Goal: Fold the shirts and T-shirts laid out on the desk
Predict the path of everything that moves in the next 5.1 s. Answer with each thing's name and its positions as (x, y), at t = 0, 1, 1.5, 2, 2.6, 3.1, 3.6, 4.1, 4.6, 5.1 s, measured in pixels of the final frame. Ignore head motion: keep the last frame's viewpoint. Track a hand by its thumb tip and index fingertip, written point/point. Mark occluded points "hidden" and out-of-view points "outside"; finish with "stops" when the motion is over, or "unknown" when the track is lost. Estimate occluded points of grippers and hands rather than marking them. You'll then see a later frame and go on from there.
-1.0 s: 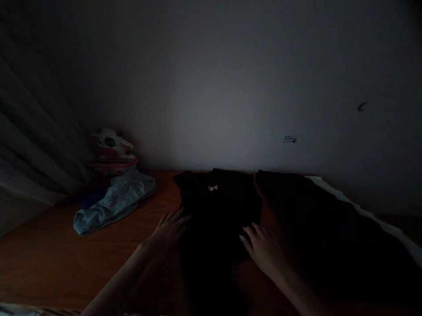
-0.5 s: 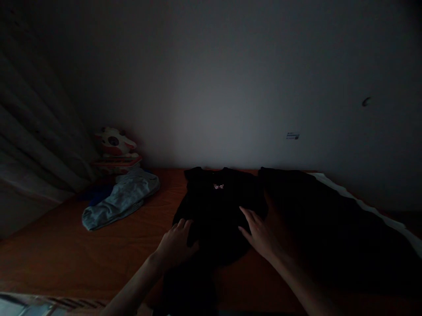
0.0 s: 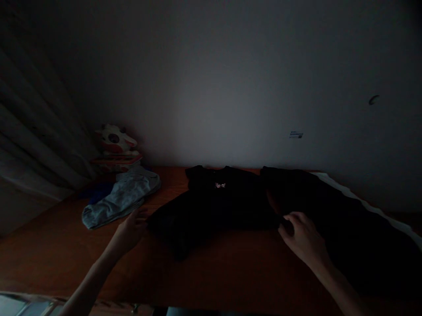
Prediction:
black T-shirt with chest logo: (216, 206) (218, 236) (218, 244) (215, 244) (210, 243) (209, 242) (210, 243) (210, 244) (210, 245) (206, 243)
right hand: (279, 222)/(280, 218) (300, 268)/(291, 254) (292, 250)/(290, 249) (264, 236)/(265, 228) (241, 218)/(240, 219) (241, 218)/(240, 219) (241, 216)/(240, 217) (241, 217)/(240, 217) (241, 217)/(240, 218) (214, 202)/(216, 203)

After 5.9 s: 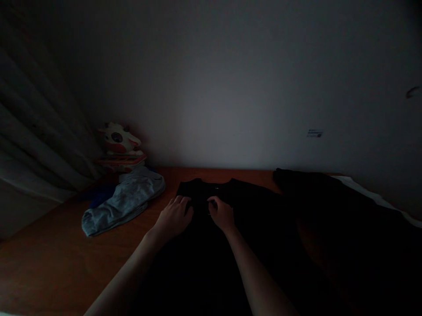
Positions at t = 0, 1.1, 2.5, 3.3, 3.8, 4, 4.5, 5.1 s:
black T-shirt with chest logo: (212, 250) (221, 245) (220, 247) (225, 245) (222, 239) (223, 240) (223, 251) (217, 261)
left hand: (188, 210)/(190, 202) (209, 209)/(205, 200) (215, 207)/(215, 201) (232, 206)/(233, 200) (258, 199)/(254, 191) (258, 199)/(255, 190) (243, 230)/(247, 215) (159, 244)/(157, 232)
right hand: (210, 205)/(207, 200) (229, 192)/(229, 188) (282, 247)/(267, 227) (282, 241)/(271, 237) (279, 239)/(272, 235) (271, 240)/(271, 238) (268, 240)/(270, 239) (278, 245)/(279, 242)

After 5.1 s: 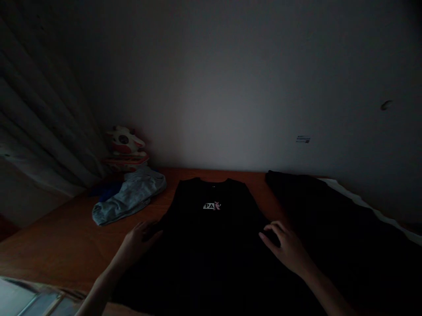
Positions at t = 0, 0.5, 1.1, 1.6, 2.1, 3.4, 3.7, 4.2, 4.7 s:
black T-shirt with chest logo: (210, 246) (210, 247) (215, 230) (214, 233) (214, 234) (213, 234) (213, 235) (213, 236) (213, 246)
left hand: (161, 231)/(159, 222) (154, 230)/(154, 228) (141, 207)/(140, 201) (131, 241)/(130, 240) (144, 248)/(147, 244) (184, 268)/(191, 272) (177, 281)/(189, 274) (144, 268)/(160, 256) (129, 275)/(145, 263)
right hand: (262, 234)/(264, 232) (285, 244)/(286, 244) (295, 215)/(293, 214) (310, 253)/(307, 253) (301, 263)/(299, 261) (270, 279)/(255, 274) (281, 287)/(260, 275) (302, 281)/(282, 270) (314, 291)/(294, 278)

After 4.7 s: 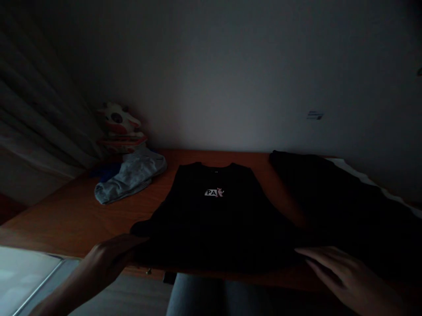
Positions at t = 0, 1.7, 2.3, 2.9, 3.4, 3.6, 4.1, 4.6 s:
black T-shirt with chest logo: (215, 223) (219, 204) (215, 203) (214, 223) (215, 229) (216, 227) (219, 217) (217, 218)
left hand: (134, 248)/(149, 238) (168, 151)/(164, 149) (153, 223)/(146, 222) (128, 228)/(127, 228) (168, 187)/(156, 194) (169, 179)/(164, 183) (188, 167)/(187, 163) (208, 184)/(207, 176)
right hand: (313, 262)/(294, 251) (282, 164)/(283, 166) (289, 230)/(290, 230) (305, 243)/(309, 254) (272, 192)/(278, 200) (273, 187)/(277, 192) (257, 177)/(261, 176) (233, 187)/(237, 178)

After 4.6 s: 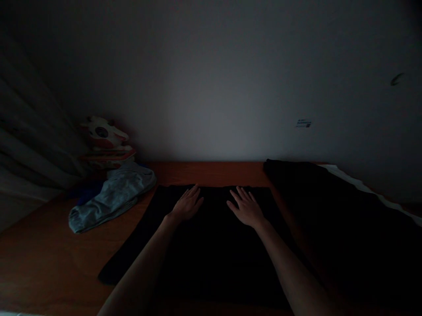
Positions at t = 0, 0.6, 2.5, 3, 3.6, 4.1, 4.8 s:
black T-shirt with chest logo: (212, 239) (208, 237) (216, 239) (351, 200) (310, 213) stops
left hand: (201, 200)/(199, 190) (172, 195)/(168, 189) unknown
right hand: (228, 202)/(231, 191) (244, 197)/(247, 190) (262, 212)/(262, 206) (407, 200)/(415, 196) (317, 225)/(316, 226) (260, 216)/(264, 206) (252, 218)/(252, 210)

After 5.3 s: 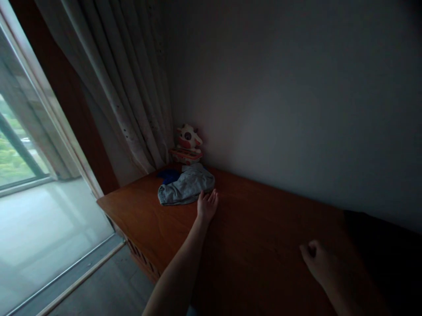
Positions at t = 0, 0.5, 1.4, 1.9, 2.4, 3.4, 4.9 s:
light gray shirt: (188, 185) (188, 186) (282, 233) (294, 253) (289, 244) (283, 249) (270, 236)
left hand: (204, 191)/(207, 191) (209, 183)/(211, 186) (264, 227)/(259, 206) (270, 241)/(269, 231) (256, 207)/(251, 197) (244, 199)/(240, 197) (255, 225)/(248, 214)
right hand: (302, 244)/(308, 253) (304, 243)/(308, 250) (312, 235)/(308, 234) unknown

